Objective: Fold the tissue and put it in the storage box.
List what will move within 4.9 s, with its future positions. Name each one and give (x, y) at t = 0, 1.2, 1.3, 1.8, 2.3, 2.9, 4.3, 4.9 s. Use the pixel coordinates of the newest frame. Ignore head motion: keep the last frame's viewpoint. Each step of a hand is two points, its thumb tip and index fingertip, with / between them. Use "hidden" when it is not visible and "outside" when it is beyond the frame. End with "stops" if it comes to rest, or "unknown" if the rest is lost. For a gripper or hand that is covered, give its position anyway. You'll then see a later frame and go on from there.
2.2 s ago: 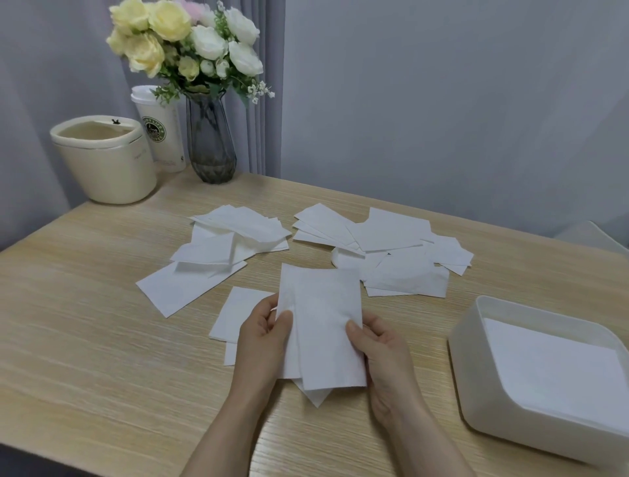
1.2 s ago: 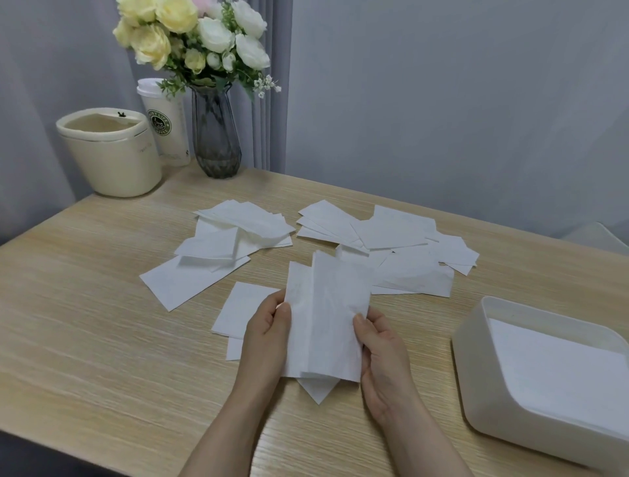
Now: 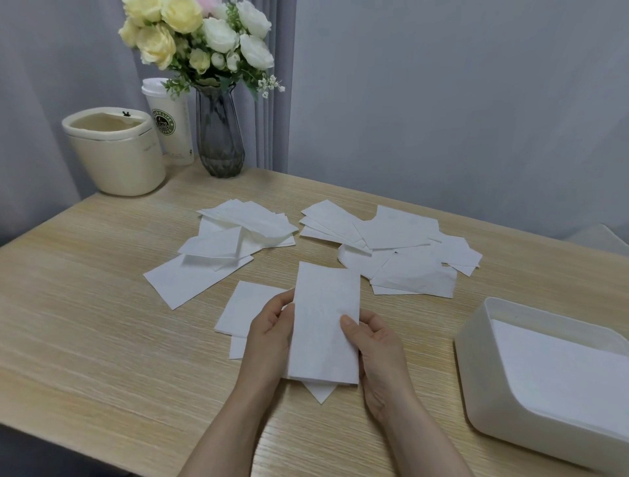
stack of white tissues: (325, 324) (314, 312) (309, 310) (263, 290) (247, 291) (260, 295) (332, 310) (339, 312)
folded white tissue: (248, 309) (248, 309) (248, 309) (248, 309) (294, 319) (336, 330) (355, 310) (343, 310)
folded white tissue: (320, 390) (320, 390) (320, 390) (320, 390) (320, 390) (351, 397) (332, 408) (332, 408)
left hand: (296, 302)/(309, 293) (280, 299)/(294, 286) (274, 296)/(289, 283) (243, 286)/(248, 276) (224, 290)/(232, 284) (239, 293)/(247, 281) (306, 304)/(321, 296) (312, 303)/(329, 300)
right hand: (338, 319)/(341, 311) (341, 320)/(338, 303) (344, 318)/(337, 304) (332, 325)/(326, 316) (299, 310)/(307, 289) (367, 340)/(359, 322) (380, 330)/(378, 337) (362, 333)/(366, 344)

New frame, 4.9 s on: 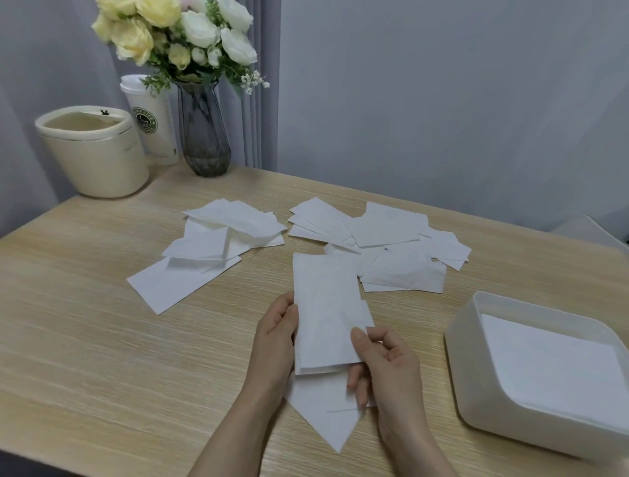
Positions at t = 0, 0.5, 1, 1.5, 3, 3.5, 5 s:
stack of white tissues: (328, 312) (325, 312) (327, 311) (313, 301) (573, 365) (564, 372) (569, 373)
left hand: (301, 303)/(318, 299) (295, 293)/(311, 309) (301, 303)/(314, 294) (288, 294)/(298, 290) (527, 344)/(528, 326) (521, 348)/(518, 356) (364, 335)/(367, 311)
right hand: (352, 332)/(356, 343) (351, 335)/(356, 344) (350, 334)/(353, 344) (338, 340)/(362, 303) outside outside/(620, 380) (395, 382)/(393, 349)

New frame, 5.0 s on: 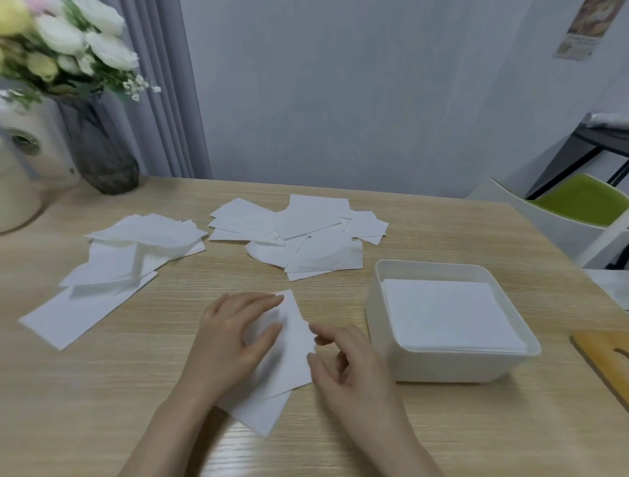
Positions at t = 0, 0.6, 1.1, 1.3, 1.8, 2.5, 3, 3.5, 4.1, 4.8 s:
folded white tissue: (280, 342) (275, 341) (267, 313) (254, 315) (233, 311) (223, 312) (223, 310) (229, 315) (248, 319) (247, 319)
folded white tissue: (258, 408) (258, 408) (258, 408) (258, 408) (266, 351) (286, 325) (293, 291) (270, 296) (246, 315) (241, 316)
left hand: (279, 322)/(284, 299) (273, 352)/(272, 309) (250, 311)/(241, 281) (239, 311)/(246, 297) (215, 306)/(222, 295) (202, 309)/(205, 293) (194, 311)/(209, 299) (202, 306)/(218, 304) (220, 303)/(237, 293) (217, 306)/(235, 293)
right hand: (306, 358)/(303, 329) (298, 342)/(303, 344) (294, 322)/(294, 329) (285, 320)/(285, 324) (292, 328)/(303, 308) (293, 323)/(310, 305) (318, 300)/(305, 298) (297, 296)/(289, 303) (275, 313)/(277, 316) (272, 315)/(272, 317)

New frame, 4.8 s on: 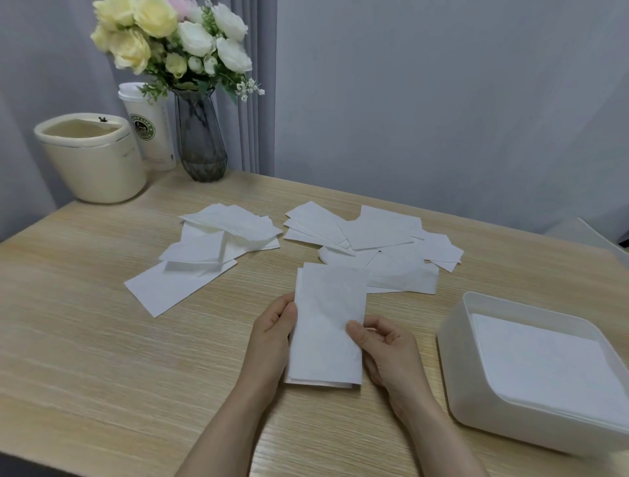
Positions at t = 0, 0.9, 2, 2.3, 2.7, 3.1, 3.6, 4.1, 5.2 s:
folded white tissue: (324, 326) (322, 328) (268, 289) (268, 290) (259, 304) (260, 310) (277, 320) (283, 324) (289, 326)
loose pile of white tissues: (374, 248) (374, 248) (366, 242) (358, 264) (332, 317) (356, 326) stops
folded white tissue: (379, 234) (379, 234) (367, 228) (359, 250) (336, 296) (331, 301) (347, 292) (346, 309) (286, 326)
folded white tissue: hidden hidden (384, 218) (377, 234) (375, 284) (384, 287) stops
left hand: (295, 306)/(313, 297) (308, 312)/(319, 300) (251, 275)/(264, 264) (250, 274)/(263, 263) (237, 292)/(247, 282) (241, 299)/(249, 287) (256, 307)/(265, 295) (262, 310)/(270, 295) (270, 302)/(281, 301)
right hand: (348, 326)/(347, 328) (338, 330)/(338, 333) (325, 248)/(340, 238) (312, 271)/(326, 257) (290, 307)/(297, 287) (337, 296)/(352, 274) (351, 280)/(359, 284) (368, 305)/(369, 325) (307, 319)/(307, 328)

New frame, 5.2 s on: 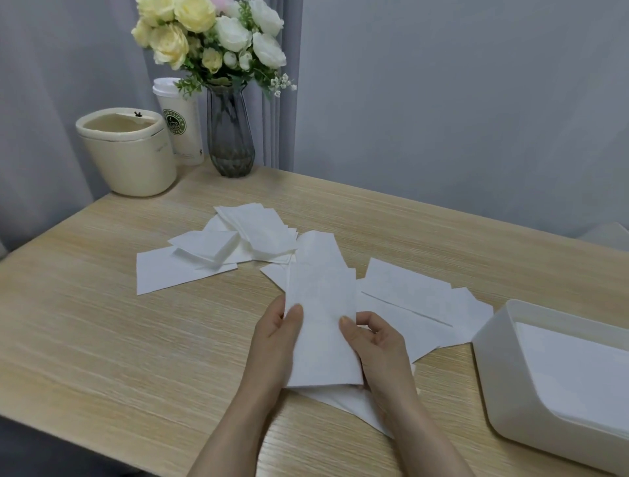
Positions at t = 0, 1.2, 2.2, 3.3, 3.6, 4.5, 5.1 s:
folded white tissue: (322, 326) (337, 316) (600, 366) (583, 381) (584, 381) (612, 385) (612, 385)
folded white tissue: (325, 327) (343, 319) hidden hidden hidden hidden hidden
left hand: (303, 300)/(314, 301) (318, 305)/(310, 282) (577, 368)/(566, 344) (563, 369)/(535, 382) (562, 373)/(533, 387) (341, 322)/(347, 307) (363, 358)/(373, 333)
right hand: (340, 319)/(339, 329) (370, 351)/(370, 327) outside outside/(603, 405) outside/(604, 412) (389, 369)/(394, 341) (375, 378)/(384, 350)

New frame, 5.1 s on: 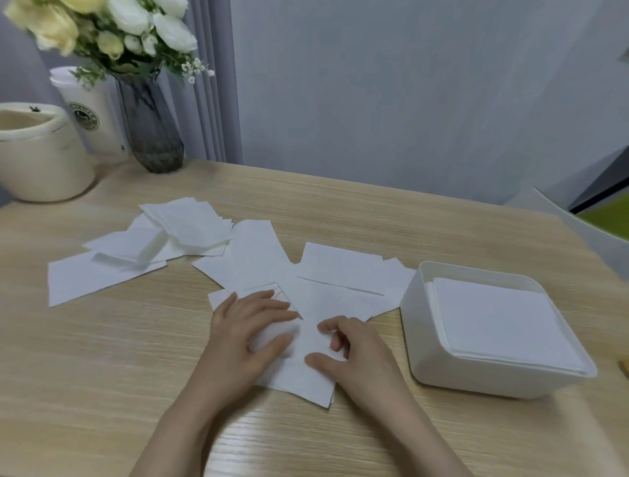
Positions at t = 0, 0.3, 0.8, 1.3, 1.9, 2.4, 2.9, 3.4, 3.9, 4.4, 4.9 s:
folded white tissue: (297, 362) (299, 364) (305, 354) (302, 341) (293, 323) (278, 321) (286, 318) (261, 308) (256, 305) (254, 305) (232, 292)
folded white tissue: (341, 268) (341, 268) (341, 268) (341, 268) (341, 268) (341, 268) (341, 268) (341, 268) (333, 263) (318, 244) (331, 201)
left hand: (291, 334)/(299, 309) (300, 399)/(308, 360) (308, 375)/(312, 370) (299, 311)/(301, 314) (280, 284)/(280, 295) (261, 285)/(266, 293) (274, 306)/(271, 285) (248, 298)/(249, 284) (245, 295)/(246, 282) (247, 292)/(244, 280) (217, 284)/(212, 275)
right hand: (307, 352)/(315, 325) (309, 349)/(317, 324) (315, 344)/(318, 327) (316, 328)/(315, 317) (315, 305)/(314, 312) (298, 316)/(297, 305) (300, 319)/(292, 311) (329, 282)/(322, 269) (335, 256)/(348, 248) (328, 231)/(335, 237) (335, 195)/(341, 197)

